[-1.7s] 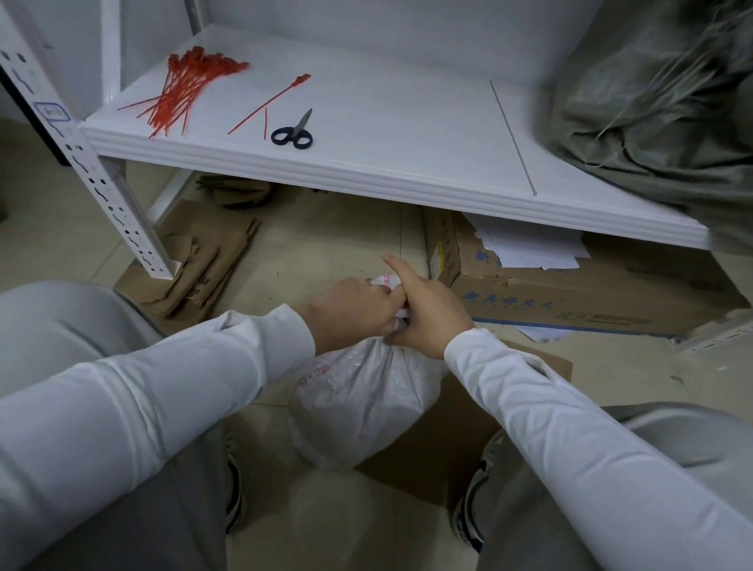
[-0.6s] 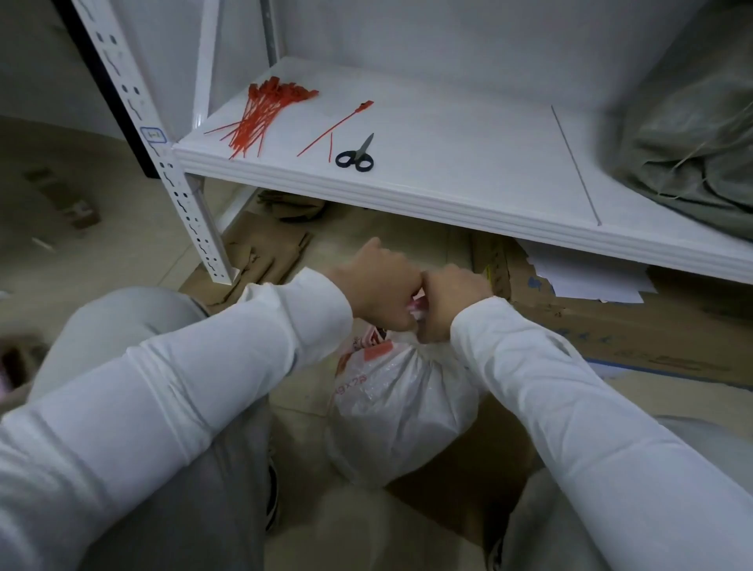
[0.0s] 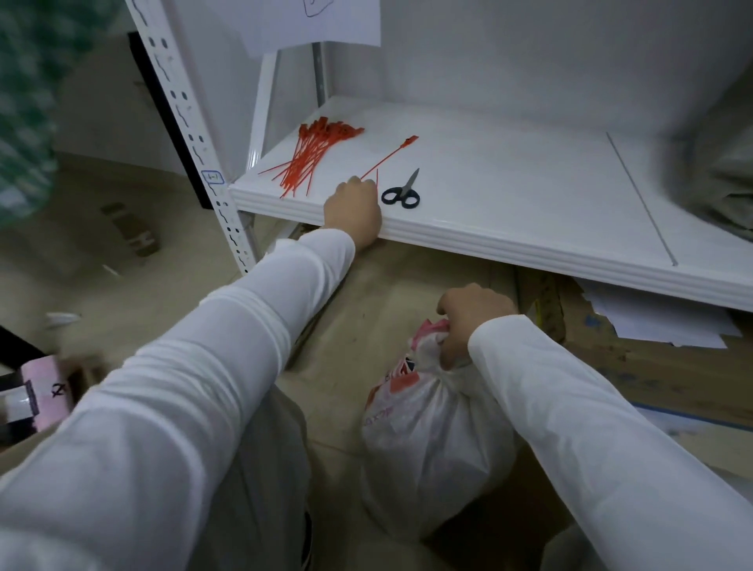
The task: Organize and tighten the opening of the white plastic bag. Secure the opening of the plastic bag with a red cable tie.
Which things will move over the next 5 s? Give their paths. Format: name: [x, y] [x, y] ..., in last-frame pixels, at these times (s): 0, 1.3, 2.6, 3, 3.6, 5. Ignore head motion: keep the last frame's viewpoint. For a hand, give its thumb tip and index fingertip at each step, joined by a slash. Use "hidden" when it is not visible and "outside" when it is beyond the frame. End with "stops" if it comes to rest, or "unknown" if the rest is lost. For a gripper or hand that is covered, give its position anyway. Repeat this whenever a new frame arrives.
white plastic bag: [433, 436] [434, 429] [466, 471] [462, 467] [467, 468] [470, 466]
red cable tie: [386, 158] [384, 157] [524, 366] [528, 373] [544, 372] [524, 350]
left hand: [367, 201]/[367, 194] [351, 194]/[354, 196] [427, 336]/[437, 348] [430, 332]/[439, 346] [457, 374]/[457, 381] [518, 426]/[496, 425]
right hand: [442, 363]/[442, 318] [443, 374]/[445, 329] [506, 399]/[505, 341] [499, 411]/[498, 373] [499, 411]/[526, 405] [496, 387]/[525, 388]

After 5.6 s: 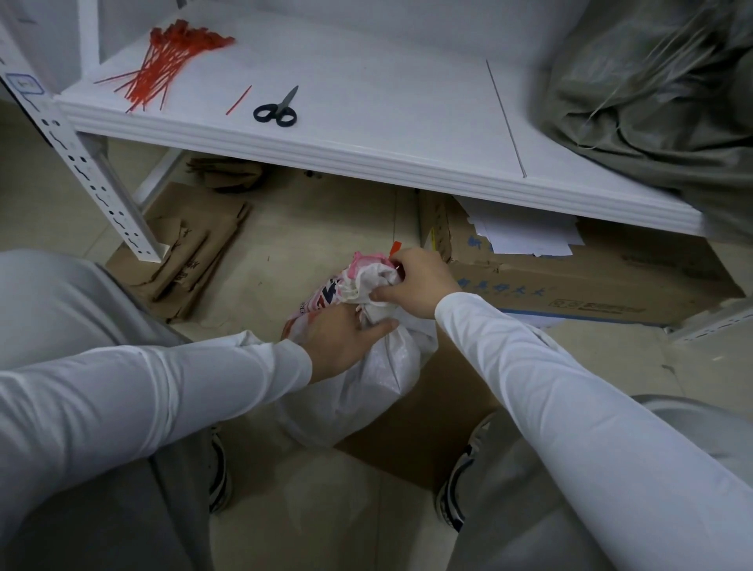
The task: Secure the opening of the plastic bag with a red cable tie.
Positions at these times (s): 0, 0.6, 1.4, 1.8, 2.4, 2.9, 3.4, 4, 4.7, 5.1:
white plastic bag: [353, 365] [357, 362] [353, 363] [347, 369] [345, 382] [353, 379] [349, 381] [354, 383] [354, 373] [353, 372]
red cable tie: [395, 254] [392, 285] [398, 298] [403, 320] [380, 360] [394, 347] [387, 357] [408, 353] [399, 348] [402, 344]
left hand: [393, 315]/[388, 323] [385, 291]/[368, 277] [382, 292]/[371, 285] [389, 285]/[369, 289] [363, 300]/[358, 309] [372, 294]/[371, 305] [373, 294]/[375, 308] [401, 325]/[402, 333] [364, 308]/[366, 308] [354, 317]/[379, 304]
right hand: [371, 292]/[394, 288] [404, 269]/[388, 254] [415, 287]/[414, 288] [398, 316]/[404, 309] [369, 345]/[382, 336] [381, 337]/[389, 340] [374, 362]/[382, 352] [390, 340]/[401, 339] [390, 338]/[398, 339] [404, 351]/[407, 342]

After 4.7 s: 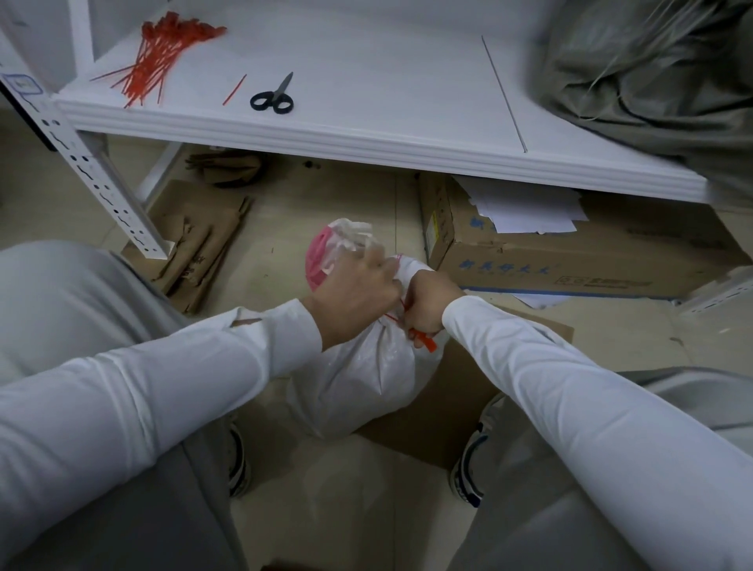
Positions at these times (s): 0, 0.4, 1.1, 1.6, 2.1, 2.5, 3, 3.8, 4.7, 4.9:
white plastic bag: [365, 353] [363, 353] [380, 349] stops
red cable tie: [407, 327] [410, 324] [417, 316] [423, 313] [423, 294] [422, 296] [418, 294] stops
left hand: [371, 289]/[373, 290] [361, 300]/[386, 286] [386, 325]/[399, 316] [407, 319]/[399, 311] [409, 306]/[399, 307] [415, 307]/[401, 316] [411, 304]/[401, 316] stops
right hand: [398, 318]/[405, 318] [412, 330]/[415, 321] [414, 317]/[417, 322] [417, 315]/[417, 319] [445, 307]/[439, 306] [436, 314]/[427, 305] [429, 320]/[418, 303] stops

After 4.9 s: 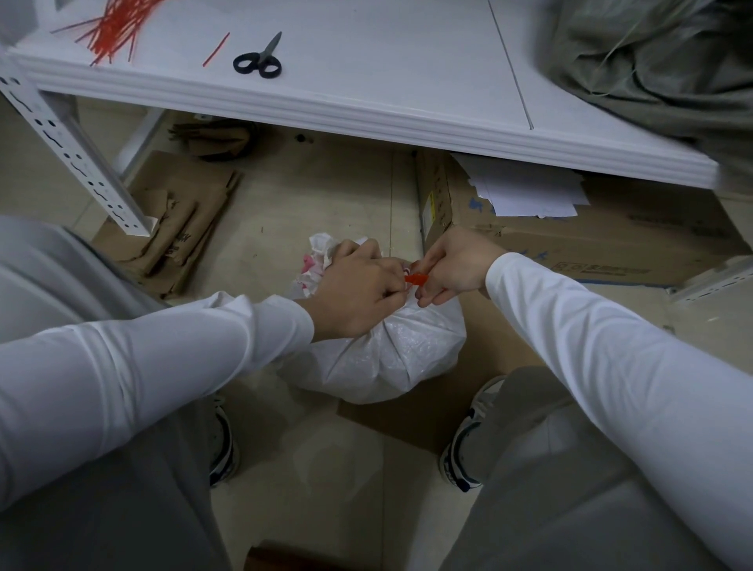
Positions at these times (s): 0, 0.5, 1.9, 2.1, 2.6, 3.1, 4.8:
red cable tie: [412, 278] [411, 282] [411, 282] [412, 285] [414, 282] [411, 291] [403, 304]
left hand: [407, 286]/[396, 302] [410, 291]/[397, 303] [401, 295]/[391, 305] [399, 299]/[389, 309] [409, 286]/[392, 302] [395, 298]/[383, 287] [362, 288]/[387, 271]
right hand: [421, 304]/[413, 285] [417, 309]/[412, 291] [402, 277]/[401, 286] [402, 280]/[399, 288] [407, 277]/[405, 278] [411, 290]/[420, 288] [398, 289]/[404, 285]

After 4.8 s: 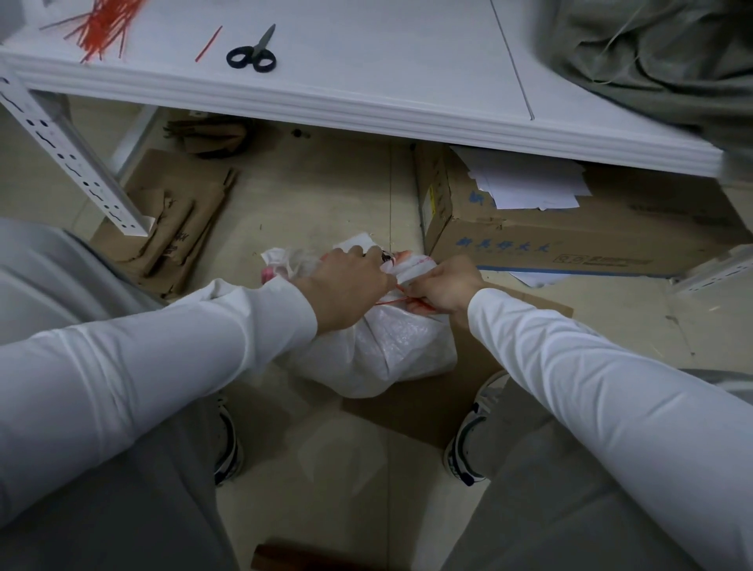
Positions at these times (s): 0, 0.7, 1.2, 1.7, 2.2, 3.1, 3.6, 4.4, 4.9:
red cable tie: [405, 300] [407, 298] [402, 308] [408, 290] [406, 290] [399, 295] [391, 293] [393, 294] [399, 301]
left hand: [363, 286]/[388, 267] [395, 301]/[388, 300] [386, 308]/[382, 302] [391, 303]/[383, 299] [391, 301]/[384, 296] [389, 295]/[384, 286] [368, 304]/[353, 271] [379, 301]/[394, 271] [391, 303]/[402, 288]
right hand: [399, 285]/[405, 282] [400, 292]/[401, 286] [391, 300]/[391, 298] [412, 285]/[411, 289] [402, 286]/[408, 290] [397, 285]/[397, 285] [396, 285]/[396, 293] [400, 293]/[399, 288] [400, 291]/[409, 295]

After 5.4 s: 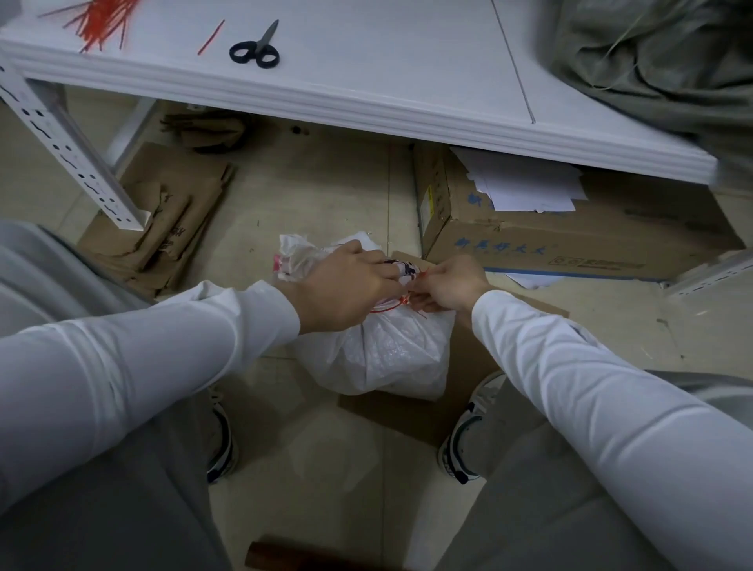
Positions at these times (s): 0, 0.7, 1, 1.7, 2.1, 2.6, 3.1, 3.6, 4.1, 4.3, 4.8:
red cable tie: [398, 301] [388, 317] [388, 323] [389, 302] [382, 306] [374, 306] [381, 308] [378, 304] [375, 306] stops
left hand: [363, 300]/[388, 296] [382, 295]/[391, 285] [404, 318]/[385, 300] [402, 308]/[398, 284] [389, 308]/[378, 261] [380, 294]/[383, 276] [378, 303]/[387, 273] [377, 302]/[366, 274] [368, 308]/[362, 287] [368, 307]/[361, 294] [365, 300]/[360, 293]
right hand: [405, 289]/[413, 294] [404, 310]/[404, 310] [395, 305]/[398, 318] [407, 282]/[418, 283] [405, 304]/[409, 309] [392, 300]/[394, 311] [374, 297]/[387, 288] [368, 307]/[366, 281] [370, 300]/[368, 296] [371, 300]/[375, 296] [366, 306]/[370, 290]

